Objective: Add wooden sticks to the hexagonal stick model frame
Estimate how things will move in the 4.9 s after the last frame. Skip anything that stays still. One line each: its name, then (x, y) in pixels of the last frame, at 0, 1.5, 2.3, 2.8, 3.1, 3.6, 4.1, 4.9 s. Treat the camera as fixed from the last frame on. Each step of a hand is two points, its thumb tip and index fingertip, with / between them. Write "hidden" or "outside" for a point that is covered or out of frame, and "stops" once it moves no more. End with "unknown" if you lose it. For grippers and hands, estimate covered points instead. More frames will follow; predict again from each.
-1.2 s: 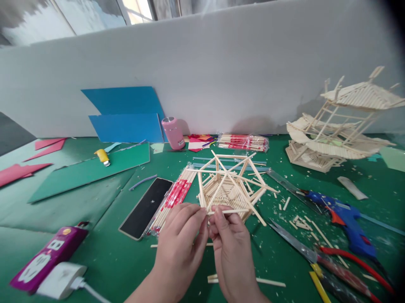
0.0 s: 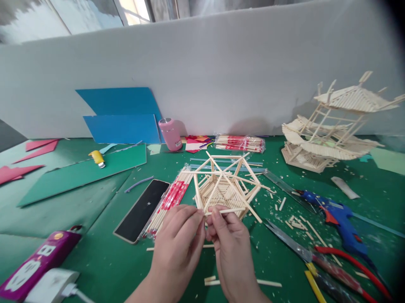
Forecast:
left hand: (201, 221)/(208, 219) (243, 214)/(246, 210) (244, 210)/(247, 214) (245, 212)/(249, 214) (244, 210)/(246, 215) (244, 209)/(244, 213) (200, 242)/(193, 218) (203, 230)/(208, 213)
right hand: (213, 209)/(209, 216) (243, 214)/(239, 203) (243, 211)/(234, 210) (244, 210)/(234, 210) (243, 210)/(234, 210) (244, 211)/(235, 212) (250, 223)/(255, 207) (237, 225)/(238, 213)

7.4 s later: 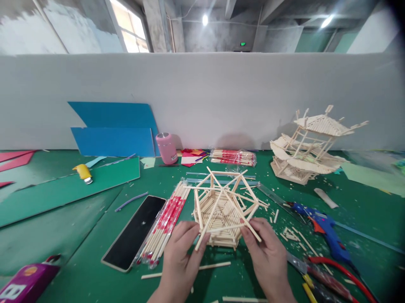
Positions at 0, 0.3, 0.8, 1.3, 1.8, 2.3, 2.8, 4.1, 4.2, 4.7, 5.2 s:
short wooden stick: (225, 228) (225, 227) (225, 228) (226, 229) hidden hidden hidden (226, 232) (224, 230) (237, 227) hidden
left hand: (205, 234)/(207, 238) (206, 236)/(207, 238) (208, 236)/(209, 236) (207, 251)/(207, 239) (236, 236)/(239, 231) (235, 234)/(240, 234) (238, 236)/(242, 224) (201, 244)/(206, 234) (201, 243)/(206, 234) (227, 240)/(228, 228) (236, 232)/(239, 230)
right hand: (243, 229)/(242, 229) (244, 231)/(242, 231) (248, 244)/(248, 237) (259, 263)/(254, 256) (250, 245)/(248, 229) (242, 230)/(238, 239) (242, 230)/(236, 235) (241, 237)/(238, 227) (242, 235)/(238, 227) (240, 232)/(236, 235) (242, 230)/(236, 236)

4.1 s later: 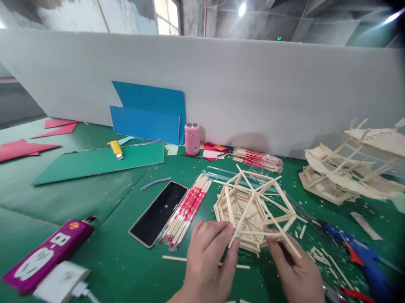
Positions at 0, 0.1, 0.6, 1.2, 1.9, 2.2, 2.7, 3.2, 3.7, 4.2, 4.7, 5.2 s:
short wooden stick: (258, 234) (257, 231) (275, 233) hidden hidden hidden hidden (258, 230) stops
long wooden stick: (180, 259) (180, 259) (180, 259) (180, 259) (180, 259) (180, 259) (180, 259) (180, 259) (180, 259) (180, 259) (208, 258) (218, 258)
left hand: (232, 240)/(240, 231) (232, 239)/(240, 232) (262, 243)/(265, 231) (267, 237)/(270, 235) (273, 235)/(270, 244) (275, 236)/(272, 244) (274, 236)/(270, 244) (253, 243)/(252, 217) (235, 238)/(237, 228) (201, 255)/(206, 248) (205, 265)/(204, 268) (211, 266)/(216, 264)
right hand: (268, 242)/(264, 231) (269, 241)/(264, 231) (270, 237)/(264, 239) (274, 236)/(265, 240) (276, 236)/(265, 237) (275, 235)/(267, 243) (275, 236)/(268, 244) (270, 240)/(267, 234) (272, 237)/(266, 227) (293, 262)/(289, 255) (273, 277)/(269, 271) outside/(282, 295)

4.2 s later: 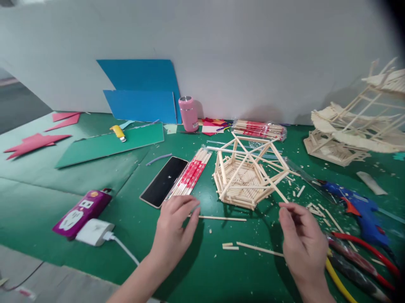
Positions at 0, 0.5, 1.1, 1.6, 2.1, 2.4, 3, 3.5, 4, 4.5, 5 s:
medium wooden stick: (260, 249) (260, 249) (259, 249) (261, 233) (262, 207) (244, 201) (241, 198) (235, 192) (242, 185) stops
long wooden stick: (206, 217) (209, 217) (215, 214) (211, 218) (216, 214) stops
left hand: (197, 209)/(202, 204) (203, 218)/(204, 222) (208, 218)/(213, 217) (208, 220)/(212, 222) (242, 230)/(247, 244) (215, 203)/(216, 219) (222, 205)/(221, 206) (217, 197)/(215, 204) (221, 183)/(219, 192) (217, 181)/(216, 192) (218, 182)/(217, 195)
right hand: (282, 211)/(280, 207) (262, 223)/(259, 219) (276, 244)/(271, 237) (280, 253)/(272, 249) (261, 214)/(252, 211) (241, 201)/(230, 201) (247, 194)/(238, 205) (246, 187)/(239, 203) (252, 206)/(244, 211) (285, 192)/(276, 179) (284, 192)/(275, 180)

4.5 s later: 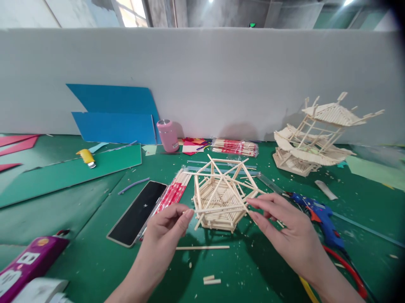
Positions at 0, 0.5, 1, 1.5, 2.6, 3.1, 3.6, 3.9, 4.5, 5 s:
medium wooden stick: (218, 210) (218, 210) (219, 210) (216, 213) (225, 212) stops
left hand: (193, 211)/(193, 223) (193, 213)/(194, 226) (194, 212)/(194, 226) (196, 217)/(195, 228) (205, 219)/(212, 220) (205, 217)/(212, 221) (207, 216)/(213, 224) (205, 216)/(212, 225) (208, 216)/(216, 221) (206, 219)/(214, 220)
right hand: (255, 215)/(247, 203) (255, 215)/(246, 204) (254, 215)/(246, 204) (241, 213)/(231, 208) (251, 217)/(242, 201) (252, 219)/(242, 207) (250, 218)/(243, 199) (251, 219)/(243, 201) (248, 213)/(239, 207) (250, 213)/(239, 206)

